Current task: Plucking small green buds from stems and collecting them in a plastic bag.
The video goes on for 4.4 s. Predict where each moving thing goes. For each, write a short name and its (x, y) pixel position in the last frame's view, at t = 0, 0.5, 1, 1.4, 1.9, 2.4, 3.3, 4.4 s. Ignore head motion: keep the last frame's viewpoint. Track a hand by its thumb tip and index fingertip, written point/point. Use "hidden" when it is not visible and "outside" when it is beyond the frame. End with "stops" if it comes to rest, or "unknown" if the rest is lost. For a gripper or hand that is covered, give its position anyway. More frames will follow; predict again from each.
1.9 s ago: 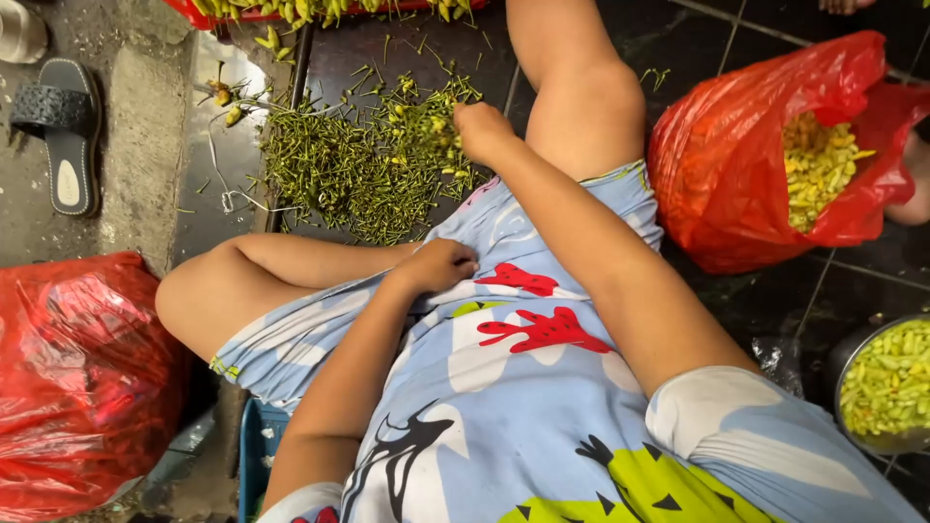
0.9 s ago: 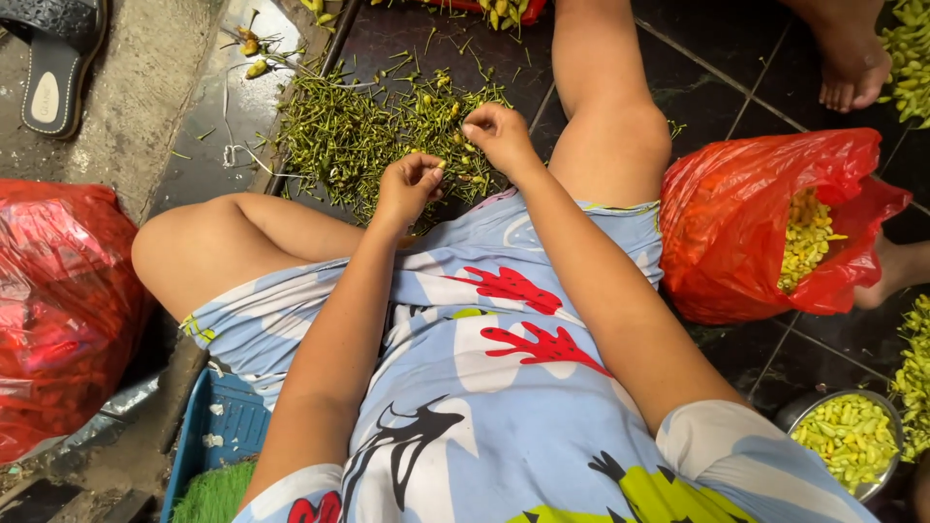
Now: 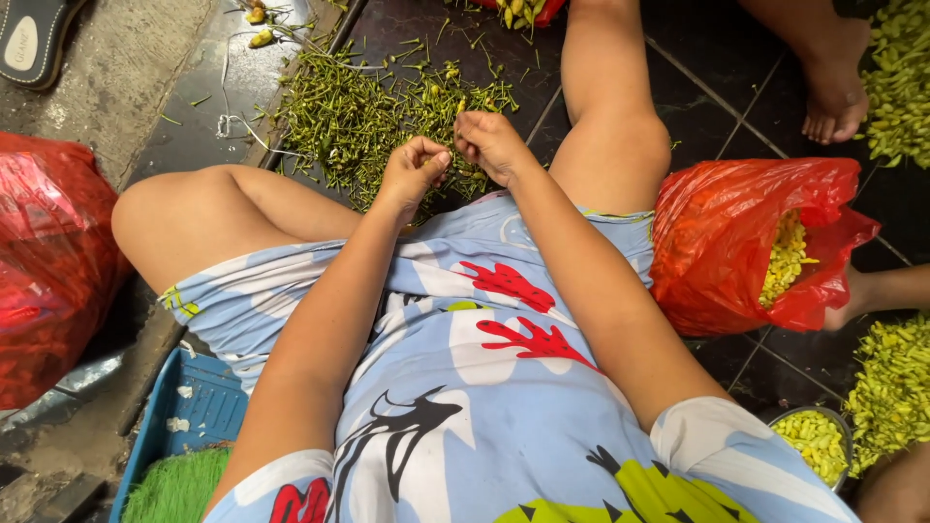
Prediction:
left hand: (450, 155)/(448, 151) (433, 148)/(433, 153) (445, 151)/(441, 146) (409, 131)/(413, 127) (424, 133)/(425, 129) (420, 130)/(420, 130) (399, 130)/(409, 136) (441, 149)/(446, 150)
right hand: (454, 116)/(452, 129) (459, 152)/(458, 139) (440, 140)/(439, 140) (479, 166)/(472, 152) (480, 148)/(476, 138) (474, 127)/(479, 117) (474, 144)/(476, 122) (438, 153)/(438, 142)

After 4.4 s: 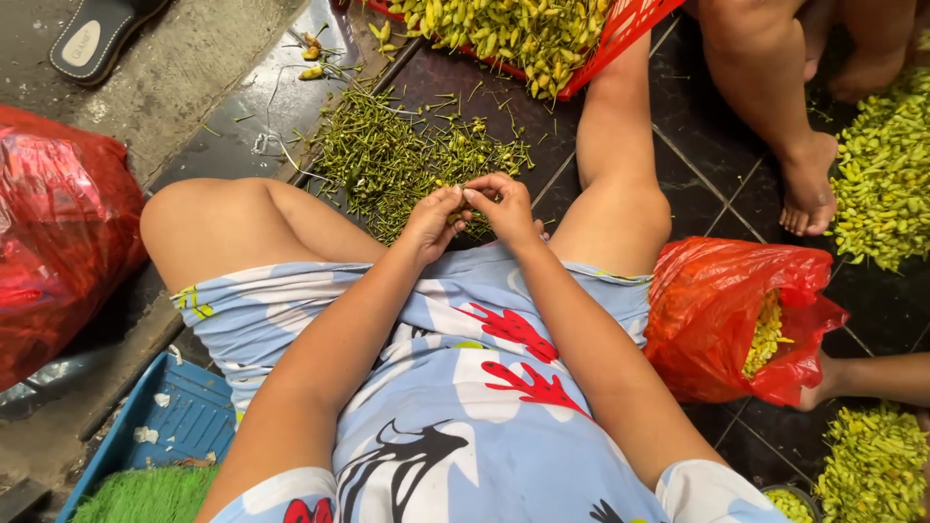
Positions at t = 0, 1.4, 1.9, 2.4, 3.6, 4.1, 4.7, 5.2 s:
left hand: (462, 190)/(466, 192) (461, 183)/(457, 180) (468, 187)/(455, 171) (450, 175)/(448, 170) (447, 177)/(443, 172) (454, 172)/(455, 177) (450, 165)/(451, 184) (431, 161)/(430, 167)
right hand: (463, 193)/(464, 183) (464, 178)/(461, 177) (466, 191)/(470, 191) (468, 175)/(466, 172) (486, 185)/(490, 177) (462, 177)/(460, 184) (444, 189)/(451, 177) (470, 167)/(475, 155)

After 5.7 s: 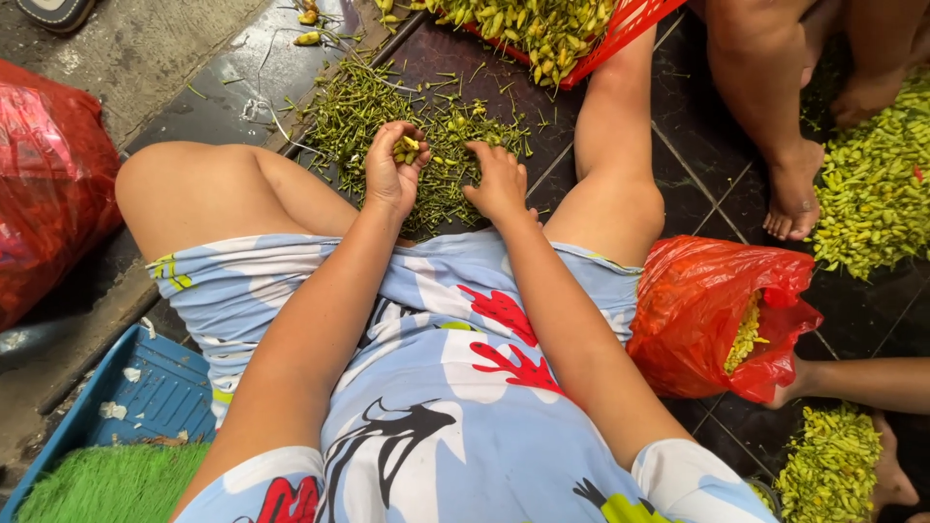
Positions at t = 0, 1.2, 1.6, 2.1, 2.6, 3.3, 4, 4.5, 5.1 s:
handful of plucked green buds: (407, 148) (431, 166) (423, 157) (439, 176) (431, 169) (441, 172) (437, 169) (442, 168) (447, 182)
left hand: (401, 126)/(407, 128) (455, 161)/(452, 160) (440, 146)/(443, 139) (446, 155)/(443, 161) (451, 156)/(452, 163) (463, 165)/(462, 166) (460, 163)/(458, 159) (465, 164)/(465, 159) (459, 164)/(457, 156)
right hand: (468, 187)/(468, 145) (460, 150)/(456, 154) (458, 160)/(452, 154) (445, 168)/(449, 157) (464, 154)/(456, 165) (469, 157)/(464, 171) (464, 154)/(465, 158) (480, 151)/(475, 160) (520, 177)/(527, 157)

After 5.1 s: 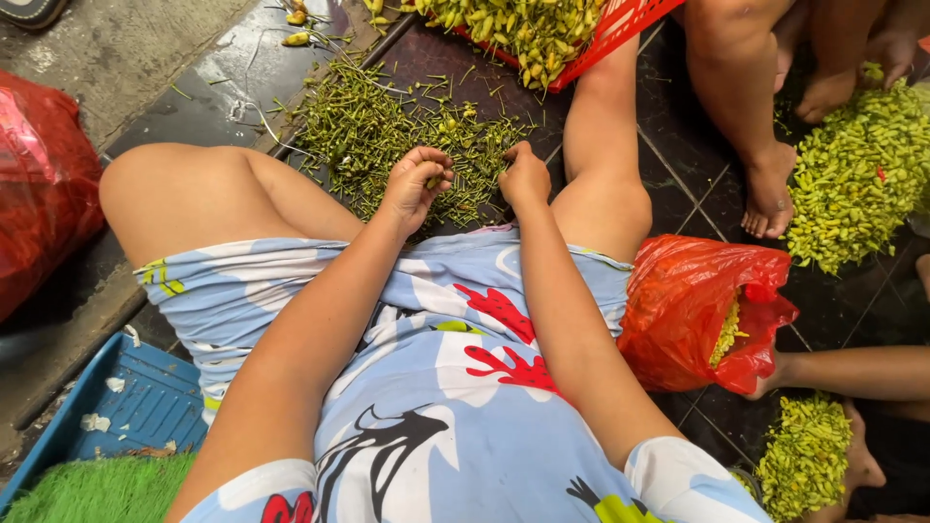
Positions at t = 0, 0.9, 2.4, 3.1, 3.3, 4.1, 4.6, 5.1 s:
handful of plucked green buds: (433, 182) (439, 186) (415, 154) (424, 180) (416, 170) (395, 141) (418, 178) (418, 160)
left hand: (444, 164)/(443, 155) (464, 184)/(463, 178) (432, 151)/(430, 140) (428, 156)/(427, 162) (432, 155)/(433, 156) (386, 114)/(392, 116) (417, 147)/(430, 158) (399, 130)/(429, 131)
right hand: (505, 176)/(511, 156) (469, 125)/(466, 136) (487, 147)/(483, 122) (431, 164)/(431, 152) (437, 164)/(436, 156) (451, 172)/(447, 161) (469, 133)/(469, 124) (465, 144)/(468, 131)

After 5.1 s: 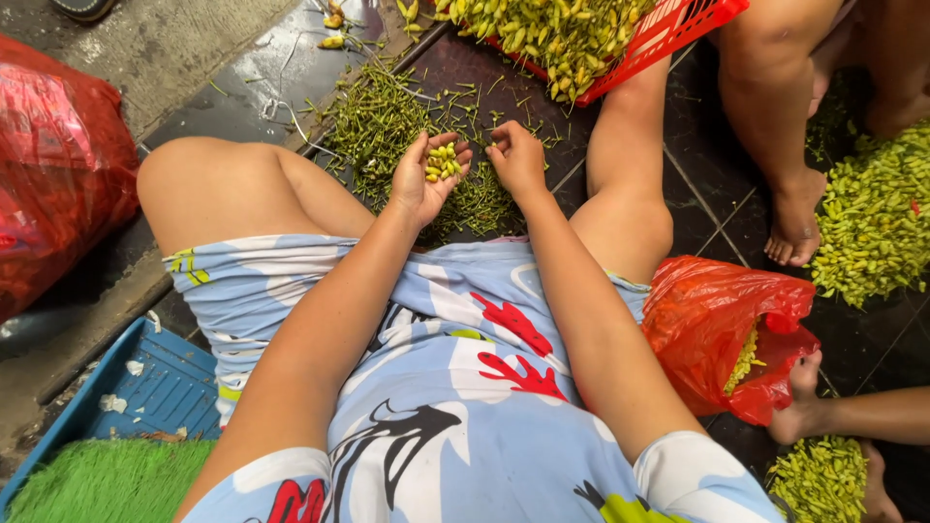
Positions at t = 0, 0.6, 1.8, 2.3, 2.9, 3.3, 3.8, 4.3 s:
handful of plucked green buds: (442, 161) (446, 160) (340, 106) (337, 105) (317, 98) (360, 113) (381, 122) (436, 141)
pile of thin green stems: (418, 148) (418, 148) (410, 144) (411, 144) (409, 134) (411, 143) (402, 131) (402, 131)
left hand: (425, 131)/(455, 134) (464, 151)/(466, 149) (324, 75)/(318, 65) (319, 76)/(316, 66) (290, 65)/(294, 61) (347, 79)/(347, 77) (388, 91)/(382, 88) (460, 138)/(461, 128)
right hand: (489, 149)/(493, 137) (469, 148)/(473, 146) (440, 180)/(431, 153) (487, 181)/(505, 161) (469, 237)/(486, 232) (436, 119)/(433, 105) (447, 112)/(451, 113) (461, 137)/(463, 138)

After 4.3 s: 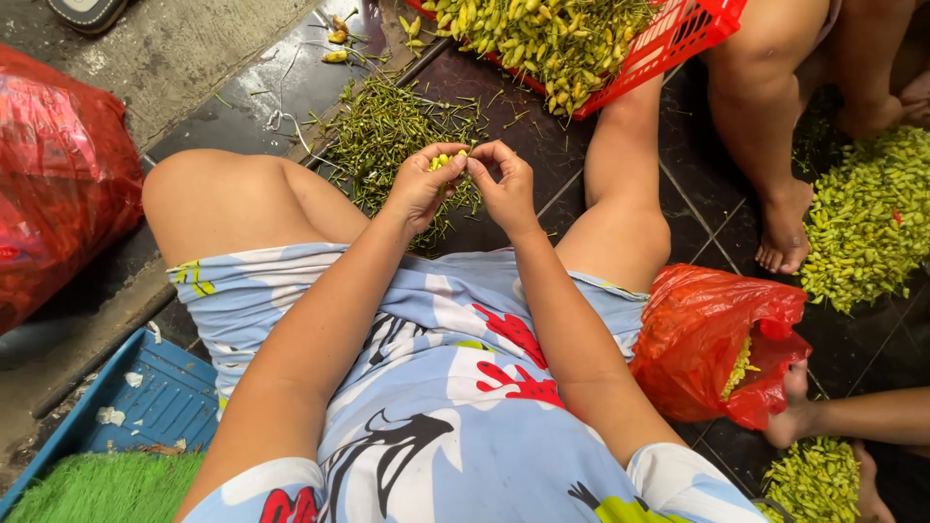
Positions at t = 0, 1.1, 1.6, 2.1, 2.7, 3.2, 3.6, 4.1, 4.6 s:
handful of plucked green buds: (442, 161) hidden (823, 365) hidden hidden hidden hidden hidden hidden
heap of green buds with stems: (552, 41) (552, 41) (552, 41) (552, 41) (529, 43) (527, 85) (526, 97) stops
left hand: (465, 158)/(466, 148) (516, 229)/(532, 201) (491, 197)/(499, 179) (470, 176)/(478, 163) (466, 161)/(476, 156) (469, 160)/(478, 155) (468, 158)/(479, 154) (492, 189)/(495, 177) (479, 261)/(475, 235)
right hand: (467, 158)/(469, 158) (493, 164)/(475, 168) (898, 366)/(860, 364) (705, 193)/(701, 188) (550, 47)/(590, 7) (565, 24)/(607, 9) (535, 80)/(553, 56) (533, 109)/(548, 86) (561, 125)/(562, 121)

